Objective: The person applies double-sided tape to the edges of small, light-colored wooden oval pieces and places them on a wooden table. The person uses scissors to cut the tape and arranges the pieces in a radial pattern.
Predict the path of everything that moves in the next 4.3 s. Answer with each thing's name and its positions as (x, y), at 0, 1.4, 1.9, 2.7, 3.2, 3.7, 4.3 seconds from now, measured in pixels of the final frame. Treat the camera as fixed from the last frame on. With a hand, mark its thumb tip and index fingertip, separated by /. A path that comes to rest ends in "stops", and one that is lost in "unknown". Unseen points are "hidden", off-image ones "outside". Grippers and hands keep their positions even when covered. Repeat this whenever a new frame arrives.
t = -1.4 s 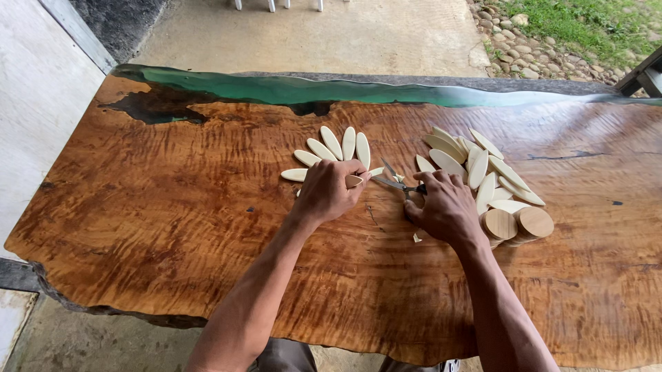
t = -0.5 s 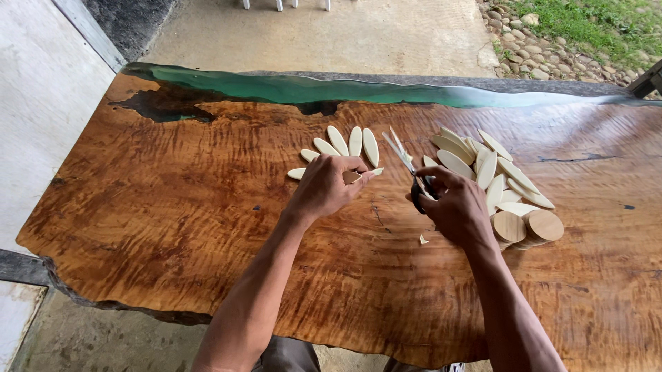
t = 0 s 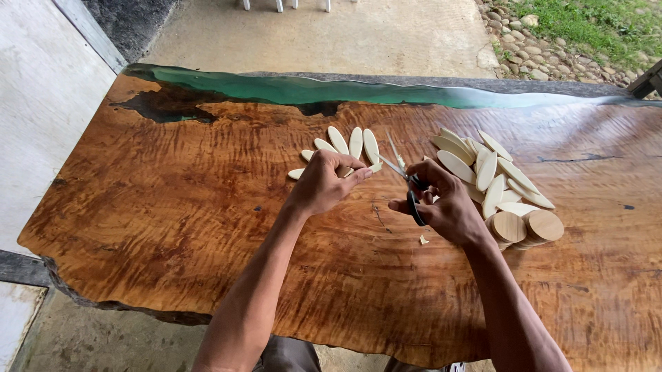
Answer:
black-handled scissors: (408, 180) (400, 199) (399, 200) stops
light wooden oval piece: (359, 172) (352, 177) (352, 177) (349, 176) stops
left hand: (364, 173)/(369, 176) (370, 190)/(375, 191) stops
right hand: (391, 206)/(405, 182) (391, 224)/(389, 206) (390, 224)/(386, 205) (390, 223)/(388, 209) (385, 225)/(386, 212) (383, 225)/(386, 213) (386, 230)/(388, 215)

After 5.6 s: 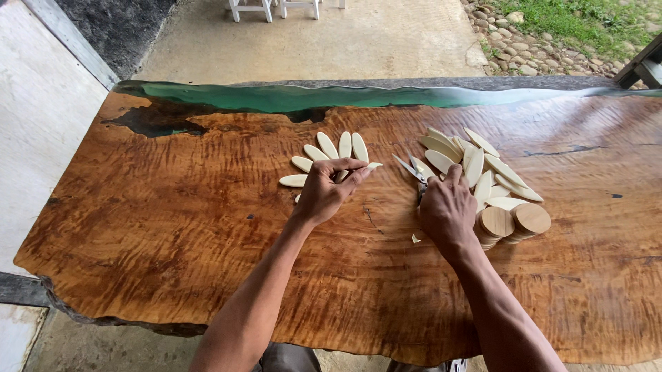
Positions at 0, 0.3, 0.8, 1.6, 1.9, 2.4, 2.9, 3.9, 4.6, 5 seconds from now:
light wooden oval piece: (357, 170) (359, 165) (376, 178) hidden hidden (376, 175) (380, 175) stops
roll of double-sided tape: hidden hidden (383, 173) (388, 183) (395, 186) (394, 184) (396, 184) (413, 176) stops
left hand: (367, 174)/(374, 172) (365, 166)/(370, 162) (385, 177)/(388, 167) (400, 201)/(392, 160) (358, 173)/(366, 173) (382, 175)/(379, 166) (383, 179)/(385, 161) (386, 180)/(391, 167) stops
right hand: (426, 204)/(433, 190) (373, 194)/(373, 183) (388, 177)/(396, 156) (395, 168)/(394, 168) (404, 165)/(402, 167) (387, 171)/(388, 176) (388, 171)/(386, 178) (387, 175)/(388, 181) stops

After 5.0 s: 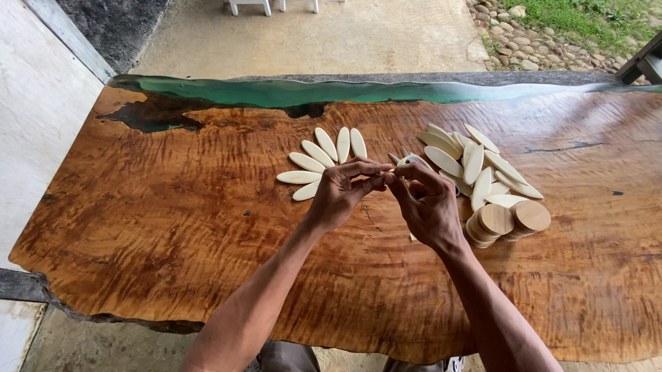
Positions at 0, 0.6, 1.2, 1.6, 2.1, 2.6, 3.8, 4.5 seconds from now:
left hand: (386, 180)/(390, 166) (386, 180)/(391, 169) (384, 181)/(391, 169) (384, 181)/(389, 172) (385, 181)/(388, 170) (385, 181)/(388, 171) (386, 176)/(385, 168) (375, 168)/(377, 165)
right hand: (388, 176)/(390, 182) (390, 177)/(391, 184) (387, 178)/(388, 185) (386, 180)/(386, 184) (387, 178)/(388, 186) (389, 175)/(389, 186) (387, 177)/(392, 176) (390, 172)/(402, 175)

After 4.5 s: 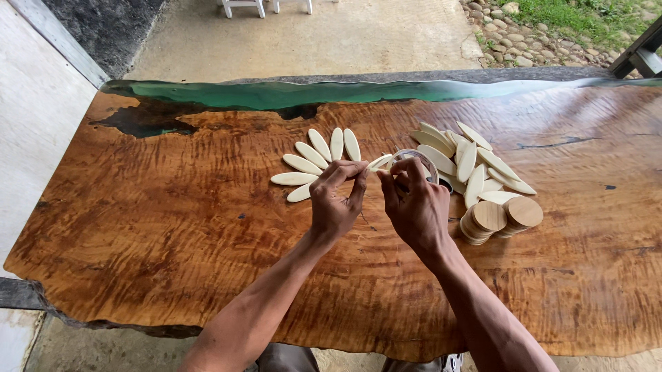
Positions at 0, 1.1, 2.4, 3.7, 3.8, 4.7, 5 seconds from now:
left hand: (365, 168)/(368, 164) (371, 171)/(374, 169) (378, 178)/(375, 172) (368, 175)/(367, 181) (369, 175)/(367, 182) (374, 177)/(376, 160) (376, 177)/(376, 165)
right hand: (381, 171)/(393, 174) (380, 167)/(394, 177) (381, 172)/(374, 162) (375, 170)/(396, 187) stops

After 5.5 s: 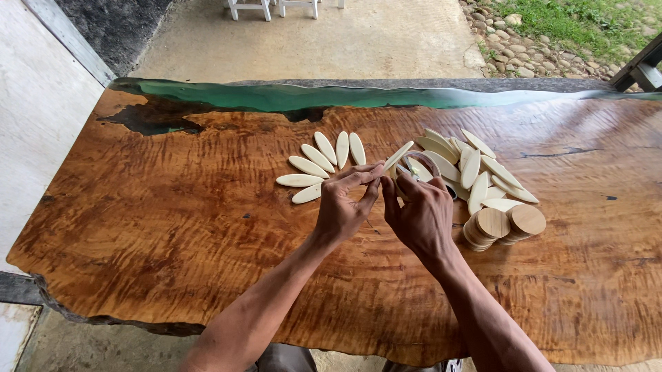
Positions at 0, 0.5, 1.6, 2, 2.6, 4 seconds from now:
roll of double-sided tape: (418, 173) (421, 165) (432, 163) (434, 163) (433, 164) (429, 165)
right hand: (385, 177)/(403, 202) (387, 173)/(399, 195) (381, 174)/(408, 190) stops

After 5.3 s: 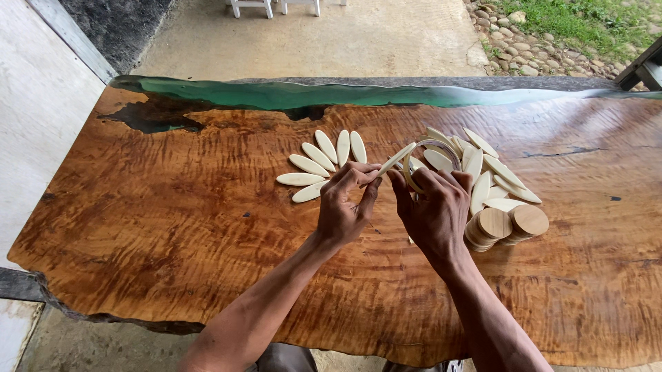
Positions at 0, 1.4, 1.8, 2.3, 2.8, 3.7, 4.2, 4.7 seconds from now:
light wooden oval piece: (393, 161) (379, 167) (383, 166) (380, 163) (384, 165) (388, 167) stops
right hand: (388, 171)/(415, 197) (384, 175)/(401, 202) (385, 172)/(409, 201) (394, 169)/(403, 189) (396, 168)/(411, 192) (403, 163)/(414, 189) (405, 164)/(419, 193) (407, 162)/(418, 194)

